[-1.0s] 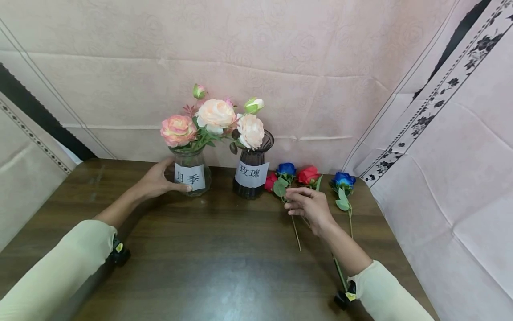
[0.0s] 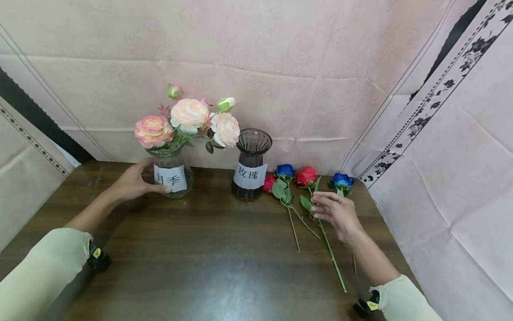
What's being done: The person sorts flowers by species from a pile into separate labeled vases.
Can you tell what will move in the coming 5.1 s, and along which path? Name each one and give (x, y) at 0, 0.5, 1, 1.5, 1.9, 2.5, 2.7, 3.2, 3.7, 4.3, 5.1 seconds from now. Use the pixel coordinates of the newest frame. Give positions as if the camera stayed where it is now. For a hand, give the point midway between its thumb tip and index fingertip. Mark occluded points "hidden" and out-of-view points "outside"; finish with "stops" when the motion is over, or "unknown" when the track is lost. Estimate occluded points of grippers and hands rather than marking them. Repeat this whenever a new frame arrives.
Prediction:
large red rose with long green stem: (314, 205) (314, 205) (314, 205) (314, 205) (314, 205) (314, 205) (319, 206) (319, 206) (312, 204) (309, 194) (326, 180)
left hand: (166, 173) (152, 166) (180, 179) (220, 187) (233, 176) (247, 172) (250, 172) stops
right hand: (312, 193) (324, 198) (327, 202) (324, 215) (321, 224) (319, 231) (319, 234) (318, 231) (311, 226) (304, 217) (307, 194)

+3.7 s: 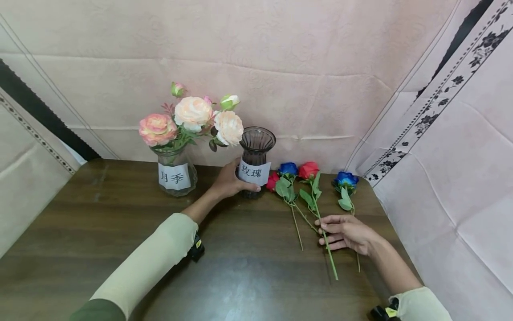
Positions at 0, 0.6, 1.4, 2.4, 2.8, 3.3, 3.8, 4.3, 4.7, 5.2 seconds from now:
large red rose with long green stem: (316, 203) (316, 194) (333, 179) (358, 165) (361, 154) (359, 144) (357, 133) (344, 119) (335, 112) (296, 116)
right hand: (315, 225) (308, 216) (310, 192) (327, 164) (330, 151) (328, 140) (317, 132) (295, 128) (284, 129) (277, 148)

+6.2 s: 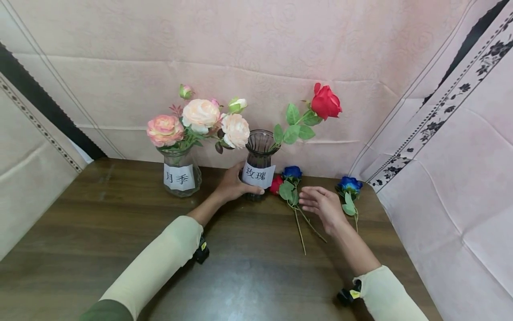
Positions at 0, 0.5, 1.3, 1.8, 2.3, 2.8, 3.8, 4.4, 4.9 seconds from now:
small red rose with thin stem: (289, 198) (289, 198) (289, 200) (292, 198) (309, 188) (334, 176) (353, 147) (341, 122) (331, 111)
right hand: (304, 188) (306, 209) (302, 220) (299, 219) (304, 210) (319, 192) (325, 156) (310, 133) (300, 125)

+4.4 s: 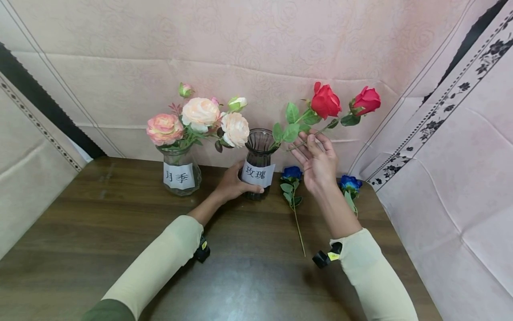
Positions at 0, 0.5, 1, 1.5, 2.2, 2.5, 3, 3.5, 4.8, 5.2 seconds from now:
small red rose with thin stem: (341, 120) (331, 110) (318, 117) (297, 128) (277, 145) stops
right hand: (310, 132) (300, 123) (281, 132) (269, 141) (269, 162) (277, 170) (289, 184) (299, 201) (290, 218) (290, 209)

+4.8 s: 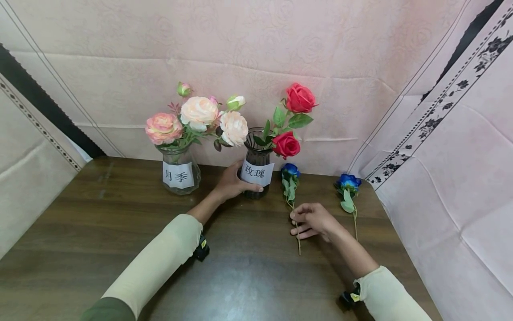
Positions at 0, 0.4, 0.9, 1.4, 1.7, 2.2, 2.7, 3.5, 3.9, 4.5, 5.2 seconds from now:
blue rose: (291, 193) (296, 187) (304, 180) (324, 169) (333, 163) (339, 148) (335, 134) (338, 122) (327, 131) (302, 129) (296, 131)
right hand: (289, 217) (289, 208) (291, 199) (300, 184) (306, 173) (307, 160) (300, 143) (300, 133) (288, 139) (277, 145) (288, 174)

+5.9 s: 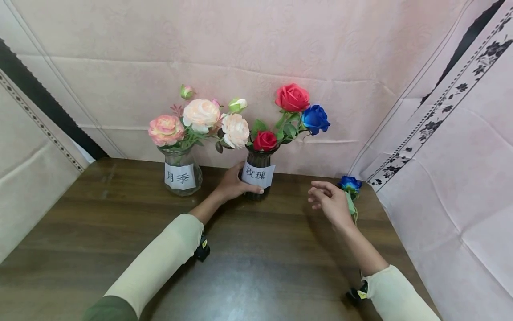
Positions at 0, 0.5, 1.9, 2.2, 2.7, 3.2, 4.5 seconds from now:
blue rose: (353, 207) (353, 207) (353, 207) (353, 207) (350, 204) (343, 200) (349, 186)
right hand: (310, 185) (325, 192) (358, 220) (356, 227) (349, 229) (339, 220) (336, 194)

